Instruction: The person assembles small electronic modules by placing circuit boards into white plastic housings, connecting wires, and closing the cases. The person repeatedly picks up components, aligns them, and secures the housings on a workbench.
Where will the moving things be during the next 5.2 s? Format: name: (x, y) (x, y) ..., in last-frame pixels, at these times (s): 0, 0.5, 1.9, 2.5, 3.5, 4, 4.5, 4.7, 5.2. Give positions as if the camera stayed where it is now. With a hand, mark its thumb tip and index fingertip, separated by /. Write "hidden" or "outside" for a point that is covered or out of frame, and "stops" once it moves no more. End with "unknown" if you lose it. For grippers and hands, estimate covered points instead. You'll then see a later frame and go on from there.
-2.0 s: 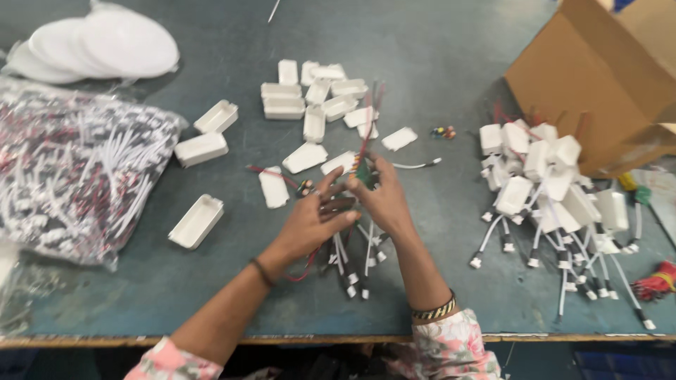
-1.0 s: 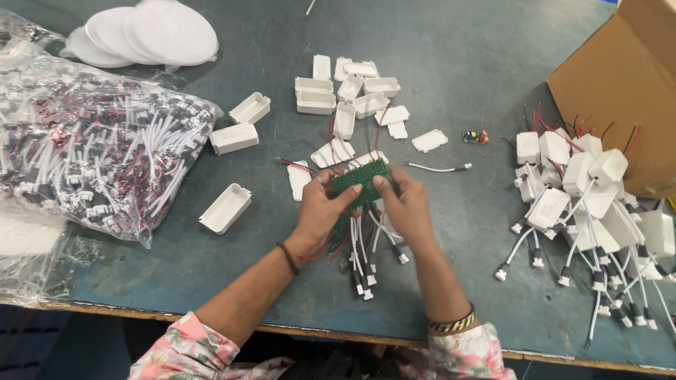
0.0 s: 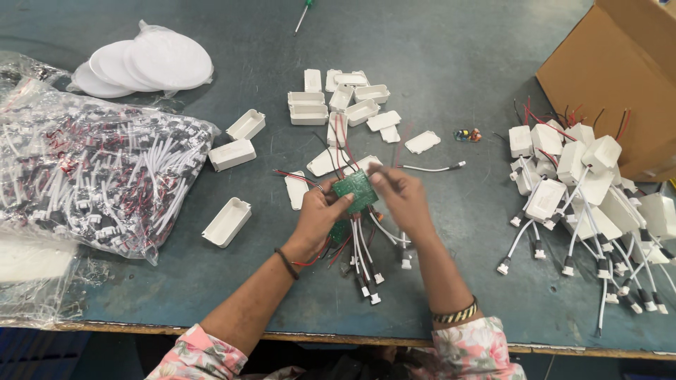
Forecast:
green circuit board with wires: (363, 190) (359, 185) (459, 155) (449, 154) (362, 189) (361, 191) (362, 184) stops
green circuit board with wires: (346, 194) (343, 189) (374, 219) stops
green circuit board with wires: (383, 182) (399, 186) (399, 186) (399, 186) (399, 186) (399, 186) (399, 186) hidden hidden
white plastic housing: (337, 129) (337, 129) (342, 123) (352, 162) (352, 185) (356, 189) stops
left hand: (351, 195)/(354, 183) (352, 196)/(353, 183) (355, 134)/(336, 127) (325, 157)/(359, 142) (360, 199)/(368, 171) (351, 178)/(357, 173) (352, 176)/(353, 169) (356, 181)/(357, 173) (358, 187)/(358, 177)
right hand: (375, 180)/(376, 164) (359, 189)/(365, 169) (465, 158)/(470, 143) (452, 162)/(457, 143) (372, 189)/(373, 179) (379, 187)/(377, 172) (383, 201)/(388, 170) (388, 195)/(388, 179) (390, 190)/(390, 175)

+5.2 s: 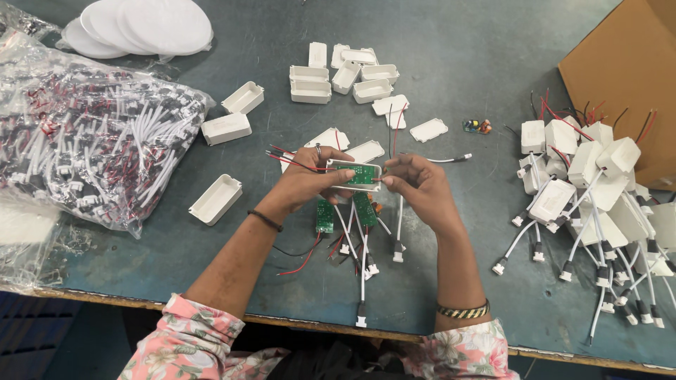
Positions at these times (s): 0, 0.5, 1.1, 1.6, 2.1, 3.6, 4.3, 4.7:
green circuit board with wires: (358, 174) (355, 173) (351, 166) (351, 160) (368, 205) (379, 204) (362, 175) (356, 174)
white plastic housing: (354, 175) (350, 176) (345, 165) (346, 168) (368, 204) (377, 205) (342, 182) (338, 177)
white cable with connector: (441, 160) (441, 160) (441, 160) (441, 160) (441, 160) (441, 160) (441, 160) (427, 156)
left hand: (351, 175)/(353, 164) (348, 176)/(349, 165) (339, 155)/(341, 144) (357, 169)/(361, 153) (372, 212)/(383, 204) (378, 216)/(387, 178) (366, 190)/(365, 154) (362, 180)/(361, 150)
right hand: (386, 181)/(387, 165) (384, 176)/(387, 165) (374, 180)/(360, 156) (373, 179)/(374, 163) (399, 178)/(388, 166) (384, 167)/(387, 165) (433, 145)/(431, 131) (442, 128)/(449, 108)

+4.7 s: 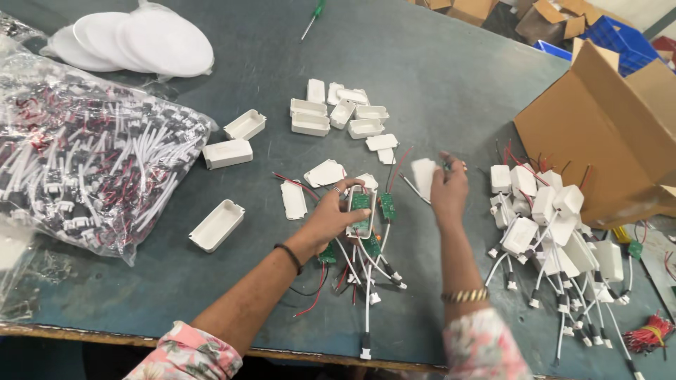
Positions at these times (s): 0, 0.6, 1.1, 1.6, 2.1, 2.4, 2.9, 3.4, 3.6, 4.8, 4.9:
white plastic housing: (360, 212) (363, 215) (362, 215) (378, 216) (392, 202) (492, 199) (573, 178) (511, 149) stops
white plastic housing: (217, 225) (217, 225) (217, 225) (217, 225) (217, 225) (217, 225) (217, 225) (217, 225) (225, 222) (330, 213) (332, 212)
flat white plastic lid: (425, 176) (375, 208) (370, 210) (379, 211) (387, 197) (484, 195) hidden hidden hidden hidden hidden
white cable with connector: (419, 194) (431, 205) stops
left hand: (368, 214)/(365, 185) (354, 204)/(368, 186) (357, 200)/(365, 186) (375, 226)/(382, 184) (377, 218)/(368, 163) (365, 200)/(361, 159) (331, 181)/(328, 153) (246, 190)/(229, 173) (245, 242)/(219, 201) (323, 186)/(351, 194) (329, 189)/(350, 197)
right hand: (433, 170)/(439, 154) (383, 197)/(385, 181) (372, 201)/(376, 187) (385, 206)/(377, 187) (385, 197)/(379, 184) (509, 200)/(481, 179) (546, 183)/(574, 177) (385, 219)/(382, 208) (391, 221)/(388, 212) (364, 256)/(378, 231) (364, 256)/(380, 231)

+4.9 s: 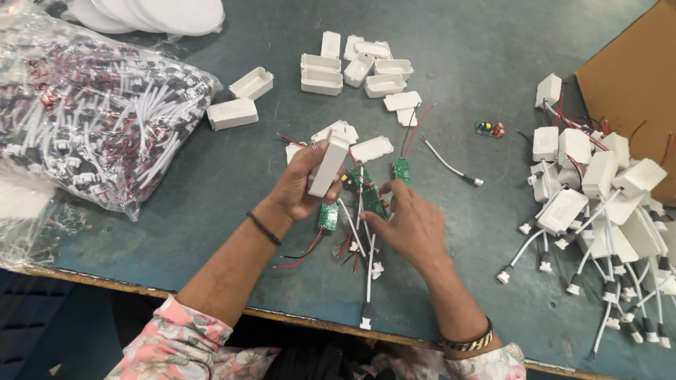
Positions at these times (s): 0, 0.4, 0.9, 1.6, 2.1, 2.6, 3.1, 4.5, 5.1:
green circuit board with wires: (373, 204) (380, 196) (410, 172) (397, 179) (392, 180) (391, 176) (401, 181) (388, 209) (394, 229)
white plastic housing: (328, 166) (350, 165) (372, 169) (383, 185) (376, 179) (374, 177) (382, 178) (385, 212) (393, 232)
left hand: (323, 139)/(349, 150) (344, 165)/(355, 145) (354, 163)/(370, 149) (381, 192)/(381, 157) (375, 190)/(377, 149) (375, 188)/(374, 147) (378, 189)/(379, 150) (390, 205)/(396, 181) (397, 231)/(407, 205)
right hand: (366, 216)/(386, 191) (386, 204)/(392, 188) (428, 175)/(421, 166) (390, 195)/(409, 170) (383, 201)/(397, 173) (384, 199)/(400, 172) (403, 190)/(413, 170) (406, 187)/(406, 168) (409, 204)/(411, 198)

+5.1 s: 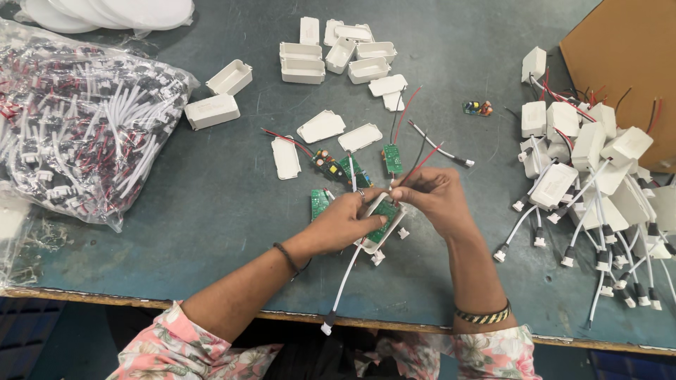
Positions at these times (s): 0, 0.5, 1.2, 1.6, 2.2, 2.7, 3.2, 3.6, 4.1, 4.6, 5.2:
green circuit board with wires: (381, 221) (382, 211) (381, 212) (376, 206) (375, 205) (360, 185) (340, 169) (339, 166) (298, 131) (343, 167) hidden
white plastic housing: (380, 223) (382, 213) (380, 215) (376, 210) (374, 209) (360, 188) (340, 172) (339, 170) (298, 134) (343, 170) (342, 168)
flat white plastic lid: (360, 137) (360, 137) (360, 137) (360, 137) (360, 137) (360, 137) (360, 137) (360, 137) (360, 137) (353, 138) (343, 157)
left hand: (384, 222)/(393, 195) (385, 216)/(387, 175) (384, 214)/(389, 180) (380, 210)/(381, 179) (381, 209)/(381, 178) (364, 185)/(359, 157) (343, 167)/(330, 142) (342, 164)/(326, 139) (302, 139)/(290, 107) (340, 180)/(339, 140) (330, 160)/(332, 132)
right hand: (395, 193)/(396, 188) (400, 172)/(395, 179) (389, 175)/(391, 176) (392, 186)/(387, 178) (385, 188)/(388, 181) (393, 175)/(390, 161) (367, 197)/(384, 176) (353, 208)/(369, 161) (393, 170)/(396, 158) (363, 155)/(360, 133) (361, 158)/(365, 129)

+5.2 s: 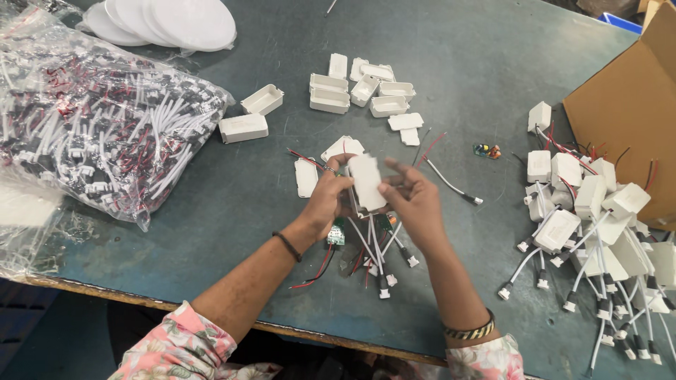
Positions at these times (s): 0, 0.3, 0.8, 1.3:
left hand: (354, 184)/(357, 159) (365, 189)/(359, 157) stops
right hand: (384, 185)/(389, 159) (379, 191)/(384, 172) (381, 190)/(382, 175) (373, 199)/(376, 177)

